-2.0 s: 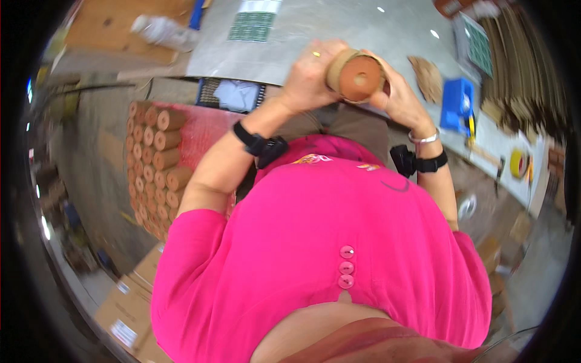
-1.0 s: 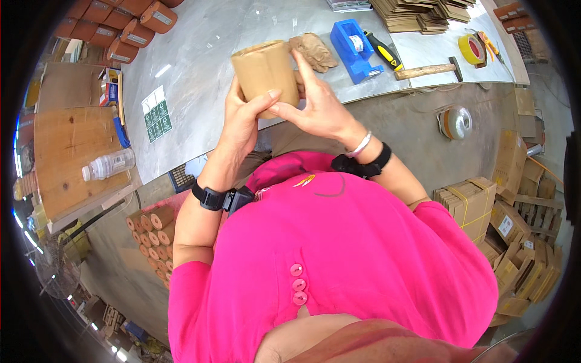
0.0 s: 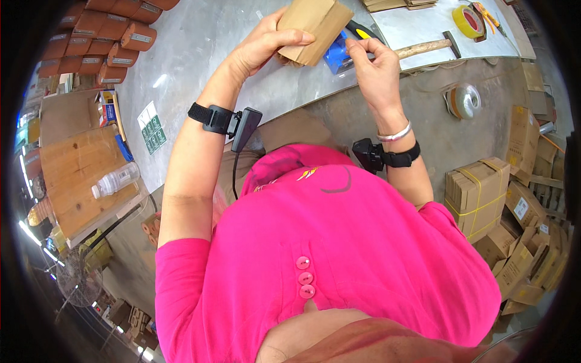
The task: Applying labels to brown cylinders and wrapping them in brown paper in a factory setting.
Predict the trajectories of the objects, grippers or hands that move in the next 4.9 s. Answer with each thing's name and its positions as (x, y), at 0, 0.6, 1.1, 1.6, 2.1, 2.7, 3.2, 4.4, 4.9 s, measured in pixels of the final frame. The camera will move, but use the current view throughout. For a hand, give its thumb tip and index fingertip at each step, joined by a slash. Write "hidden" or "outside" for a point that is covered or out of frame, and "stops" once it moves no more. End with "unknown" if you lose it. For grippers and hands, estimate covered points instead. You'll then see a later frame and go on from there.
brown cylinder wrapped in brown paper: (314, 30) (315, 32) (302, 34) (273, 63) (171, 151) (211, 250) (204, 239) hidden (199, 243)
left hand: (307, 37)/(310, 17) (314, 39)/(313, 12) (313, 55)/(300, 18) (268, 76)/(279, 36) (177, 161)/(190, 110) (212, 251)/(213, 237) (205, 240)/(203, 231) (134, 302)/(127, 297) outside
right hand: (348, 43)/(348, 52) (352, 70)/(355, 77) (309, 45)/(319, 47) (276, 63)/(305, 32) (213, 144)/(188, 94) (210, 116)/(202, 107) (212, 111)/(204, 104) (177, 138)/(164, 129) unknown

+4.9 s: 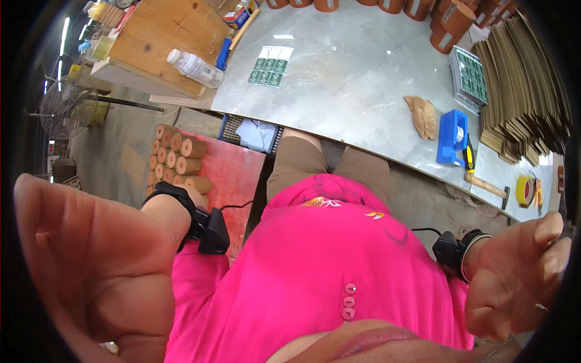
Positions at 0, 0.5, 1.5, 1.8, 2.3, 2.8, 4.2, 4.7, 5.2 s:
brown cylinder with metal strips: hidden hidden outside (344, 5) (345, 98) (350, 96) (352, 98) (351, 98) (326, 78)
crumpled tan cloth: (421, 116) (421, 116) (421, 112) (423, 122) (421, 126) (342, 89) (356, 55) (342, 86) (384, 114)

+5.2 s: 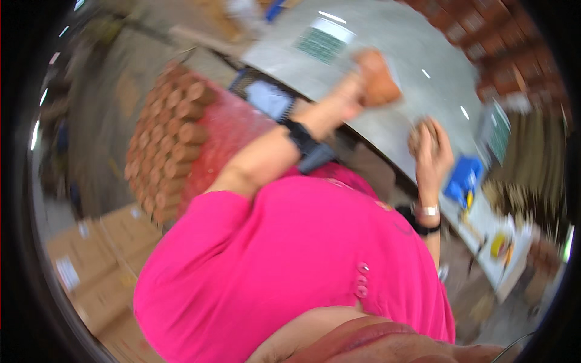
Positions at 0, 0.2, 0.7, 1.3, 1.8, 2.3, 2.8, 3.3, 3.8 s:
brown cylinder with metal strips: (378, 79) (377, 79) (385, 78) (391, 84) (400, 114) (397, 93) (410, 100) (409, 108) (413, 110)
crumpled tan cloth: (419, 138) (436, 113) (382, 94) (434, 93) (433, 86) (451, 147) stops
left hand: (376, 68)/(381, 68) (362, 51)/(387, 64) (366, 53)/(392, 66) (390, 55)/(400, 71) (400, 77)/(413, 96) (387, 59)/(407, 78) (386, 66)/(401, 82) (373, 69)/(367, 51) (329, 48)/(315, 37)
right hand: (425, 132)/(428, 121) (436, 108)/(444, 96) (378, 124)/(370, 109) (430, 77)/(434, 69) (428, 80)/(429, 72) (410, 117)/(436, 105) (397, 110)/(415, 95) (394, 119)/(419, 103) (404, 126)/(430, 107)

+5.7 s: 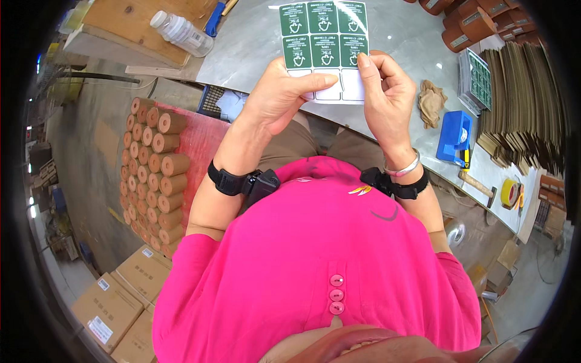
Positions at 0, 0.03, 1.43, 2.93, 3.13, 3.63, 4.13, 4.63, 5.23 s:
sheet of green labels: (325, 50) (326, 50) (321, 62) (259, 33) stops
green label sticker: (354, 51) (355, 51) (336, 64) (344, 73) (355, 100) (399, 99) (405, 97) (383, 87) (378, 87)
left hand: (333, 73)/(337, 57) (334, 73)/(338, 56) (341, 83)/(342, 76) (338, 67)/(339, 76) (353, 90)/(352, 97) (359, 89)/(346, 67) (379, 72)/(371, 57) (372, 63)/(373, 60) (373, 67)/(369, 57)
right hand: (360, 55)/(354, 64) (360, 56)/(354, 64) (355, 81)/(356, 76) (353, 90)/(362, 84) (361, 97)/(369, 96) (399, 98)/(401, 101) (411, 93)/(409, 97) (389, 81)/(388, 88) (387, 79)/(390, 91)

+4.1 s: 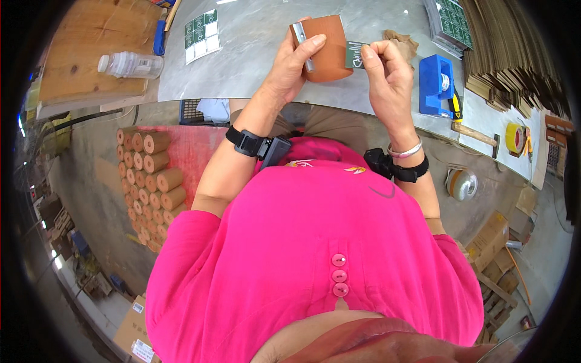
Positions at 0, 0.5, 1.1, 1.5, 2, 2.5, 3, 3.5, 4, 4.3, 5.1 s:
brown cylinder with metal strips: (323, 48) (314, 51) (315, 48) (311, 43) (313, 66) (297, 88) (264, 62) (232, 68) (230, 61) (274, 60) (299, 46)
green label sticker: (357, 55) (328, 52) (325, 53) (320, 44) (326, 60) (307, 74) (256, 51) (231, 61) (237, 56) (278, 54) hidden
strip of brown wrapping paper: hidden hidden hidden hidden hidden hidden hidden hidden hidden (313, 28) (301, 62)
left hand: (320, 37)/(316, 23) (307, 30)/(315, 26) (311, 34)/(311, 24) (315, 34)/(305, 20) (308, 45)/(309, 19) (294, 87)/(301, 40) (243, 61)/(272, 48) (220, 70)/(243, 55) (224, 67)/(256, 38) (262, 61)/(297, 39) (294, 68)/(292, 22)
right hand: (362, 49)/(363, 54) (331, 43)/(335, 52) (332, 42)/(340, 54) (324, 39)/(337, 37) (321, 45)/(332, 27) (311, 54)/(322, 49) unknown

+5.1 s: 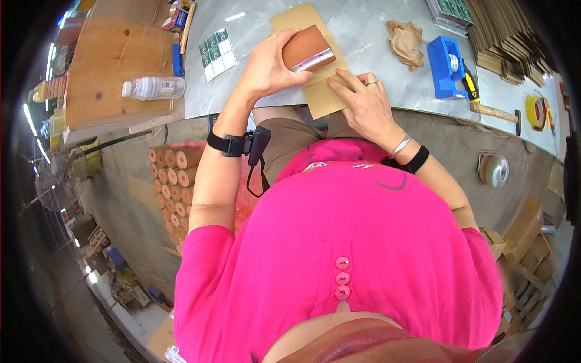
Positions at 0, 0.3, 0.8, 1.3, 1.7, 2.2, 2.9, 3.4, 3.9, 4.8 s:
brown cylinder with metal strips: (307, 51) (312, 47) (315, 48) (313, 50) (313, 50) (308, 45) (316, 48) (316, 49) (322, 59) (318, 57)
strip of brown wrapping paper: (313, 65) (315, 65) (314, 66) (315, 69) (315, 69) (305, 54) (302, 40) (305, 38) (311, 50) (306, 49)
left hand: (308, 72)/(298, 29) (311, 68)/(305, 29) (312, 67)/(308, 29) (315, 55)/(310, 30) (315, 55)/(310, 31) (316, 48)/(320, 31) (319, 56)/(311, 35) (312, 45)/(311, 35) (310, 45)/(317, 43) (320, 34)/(322, 38)
right hand: (350, 106)/(334, 83) (349, 106)/(333, 82) (348, 105)/(333, 82) (349, 107)/(333, 83) (350, 107)/(334, 84) (331, 56)/(332, 51) (326, 44)/(328, 33) (318, 35)/(321, 28) (325, 40)/(327, 30) (322, 80)/(312, 46)

